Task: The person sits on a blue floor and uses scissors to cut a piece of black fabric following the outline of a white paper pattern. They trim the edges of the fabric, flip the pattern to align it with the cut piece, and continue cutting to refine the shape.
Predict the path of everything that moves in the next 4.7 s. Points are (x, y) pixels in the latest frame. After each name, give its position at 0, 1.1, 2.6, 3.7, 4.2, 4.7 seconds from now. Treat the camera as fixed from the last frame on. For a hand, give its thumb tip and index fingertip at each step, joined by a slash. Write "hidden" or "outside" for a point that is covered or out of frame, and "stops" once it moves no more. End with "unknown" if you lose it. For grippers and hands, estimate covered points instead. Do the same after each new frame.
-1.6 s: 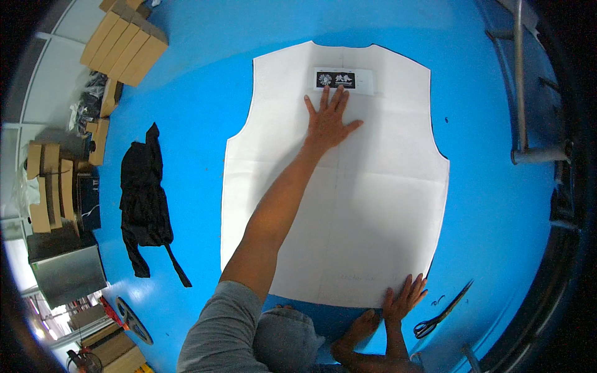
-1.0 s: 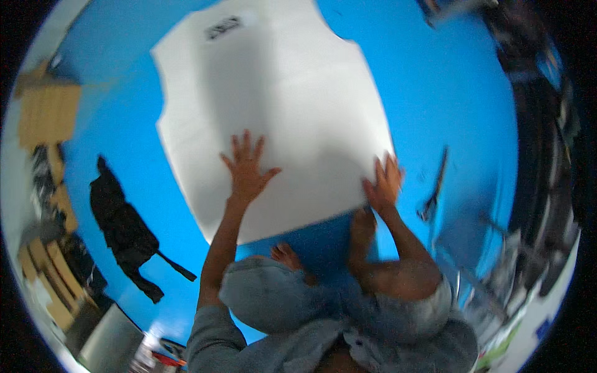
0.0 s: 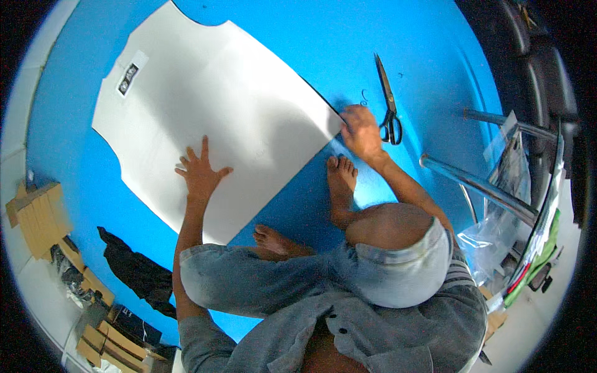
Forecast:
white paper vest pattern: (207, 121) (204, 122) (198, 116) (199, 107) stops
left hand: (230, 171)/(202, 137) (225, 179)/(198, 144) (232, 179)/(205, 144) (232, 57)/(229, 34) (234, 57)/(231, 33) (235, 56)/(236, 29)
right hand: (341, 121)/(342, 111) (263, 88)/(272, 72) (236, 30)/(237, 27) (236, 31)/(242, 24) (237, 36)/(242, 32) (241, 31)/(243, 24)

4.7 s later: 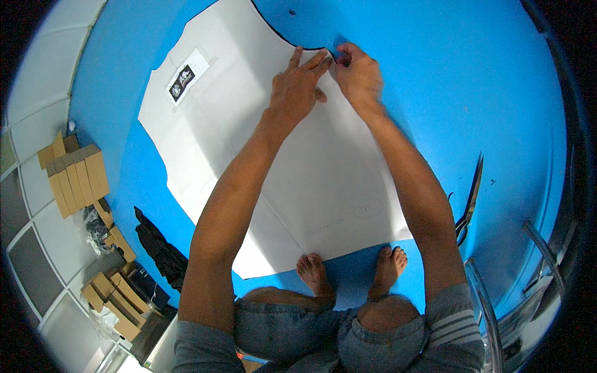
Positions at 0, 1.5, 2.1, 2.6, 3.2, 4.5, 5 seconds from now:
left hand: (324, 96)/(333, 59) (321, 93)/(342, 64) (352, 125)/(346, 81) (350, 132)/(361, 111) (348, 129)/(362, 111) (366, 169)/(380, 139) (364, 164)/(390, 149)
right hand: (339, 63)/(342, 52) (359, 97)/(368, 91) (371, 119)/(379, 114) (377, 136)/(381, 134) (387, 158)/(389, 158) (393, 180)/(398, 179) (399, 202)/(398, 204)

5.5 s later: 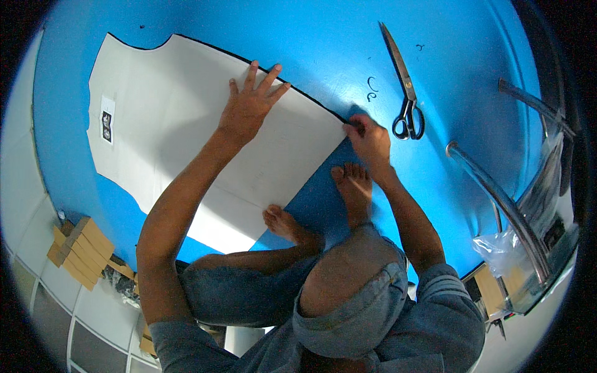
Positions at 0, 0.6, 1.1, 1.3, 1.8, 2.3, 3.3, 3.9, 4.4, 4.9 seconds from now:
left hand: (259, 101)/(288, 81) (262, 102)/(286, 80) (274, 122)/(286, 82) (281, 121)/(289, 81) (216, 133)/(192, 122) (229, 199)/(210, 212) (248, 228)/(227, 238) (203, 167)/(174, 167) (157, 126)/(133, 136) (118, 105)/(101, 117)
right hand: (348, 127)/(352, 122) (334, 125)/(340, 123) (325, 133)/(334, 112) (309, 148)/(312, 113) (324, 124)/(326, 96) unknown

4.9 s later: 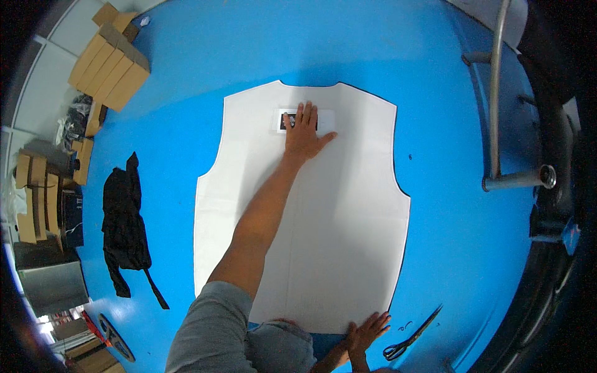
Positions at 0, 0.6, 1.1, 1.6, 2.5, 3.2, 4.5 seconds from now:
large black-handled tailor scissors: (414, 338) (414, 338) (414, 338) (414, 338) (415, 328) (399, 297) (400, 296)
white paper vest pattern: (300, 205) (300, 205) (300, 205) (300, 205) (300, 205) (300, 205) (291, 231)
left hand: (337, 134)/(316, 106) (340, 134)/(319, 105) (319, 123)/(315, 105) (358, 287)/(356, 279) (368, 310)/(363, 309) (371, 309)/(367, 308) (368, 312)/(371, 314)
right hand: (354, 321)/(378, 313) (357, 323)/(382, 314) (351, 323)/(377, 313) (347, 312)/(373, 300) (393, 336)/(398, 333) (380, 316)/(389, 315) (383, 315)/(390, 313)

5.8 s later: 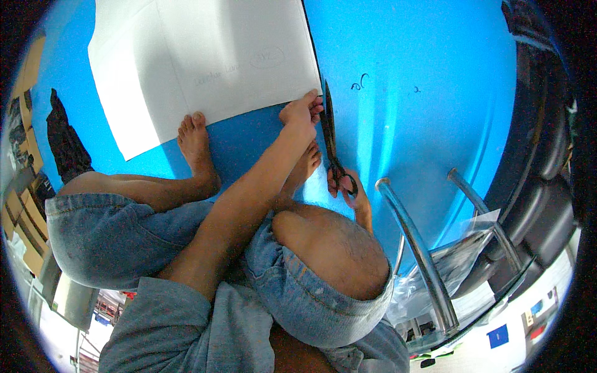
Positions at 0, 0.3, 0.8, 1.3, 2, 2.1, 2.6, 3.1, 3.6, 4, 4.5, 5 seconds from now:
large black-handled tailor scissors: (331, 140) (332, 134) (329, 133) (331, 131) (328, 131) (328, 131) (329, 124) (329, 121) (329, 121) (329, 121) (329, 118) (330, 126)
right hand: (345, 179)/(331, 179) (339, 172)/(331, 170) (335, 159)/(331, 168) (341, 158)/(334, 169) (331, 160)/(329, 168) (332, 160)/(329, 170) (332, 155)/(329, 162) (327, 150)/(327, 155) (327, 150)/(328, 157) (327, 149)/(330, 158) (334, 149)/(329, 156) (338, 160)/(328, 164)

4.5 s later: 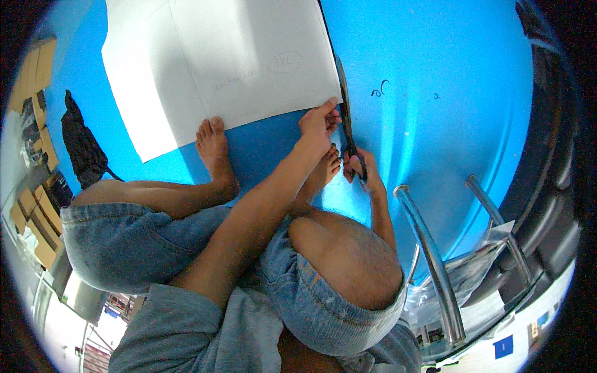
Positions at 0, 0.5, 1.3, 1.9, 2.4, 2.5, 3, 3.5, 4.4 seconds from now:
large black-handled tailor scissors: (347, 123) (348, 132) (350, 150) (354, 157) (349, 139) (347, 133) (366, 136) (379, 141) (359, 120)
left hand: (332, 100)/(328, 107) (328, 97)/(326, 105) (325, 99)/(322, 105) (323, 96)/(321, 103) (326, 97)/(323, 104) (326, 96)/(322, 104) (329, 95)/(328, 104) (340, 90)/(334, 89) (308, 9)/outside
right hand: (352, 155)/(347, 161) (356, 166)/(346, 170) (370, 190)/(351, 196) (366, 197)/(352, 198) (365, 179)/(345, 179) (362, 170)/(345, 172) (363, 168)/(352, 168) (374, 167)/(362, 171) (353, 153)/(350, 157)

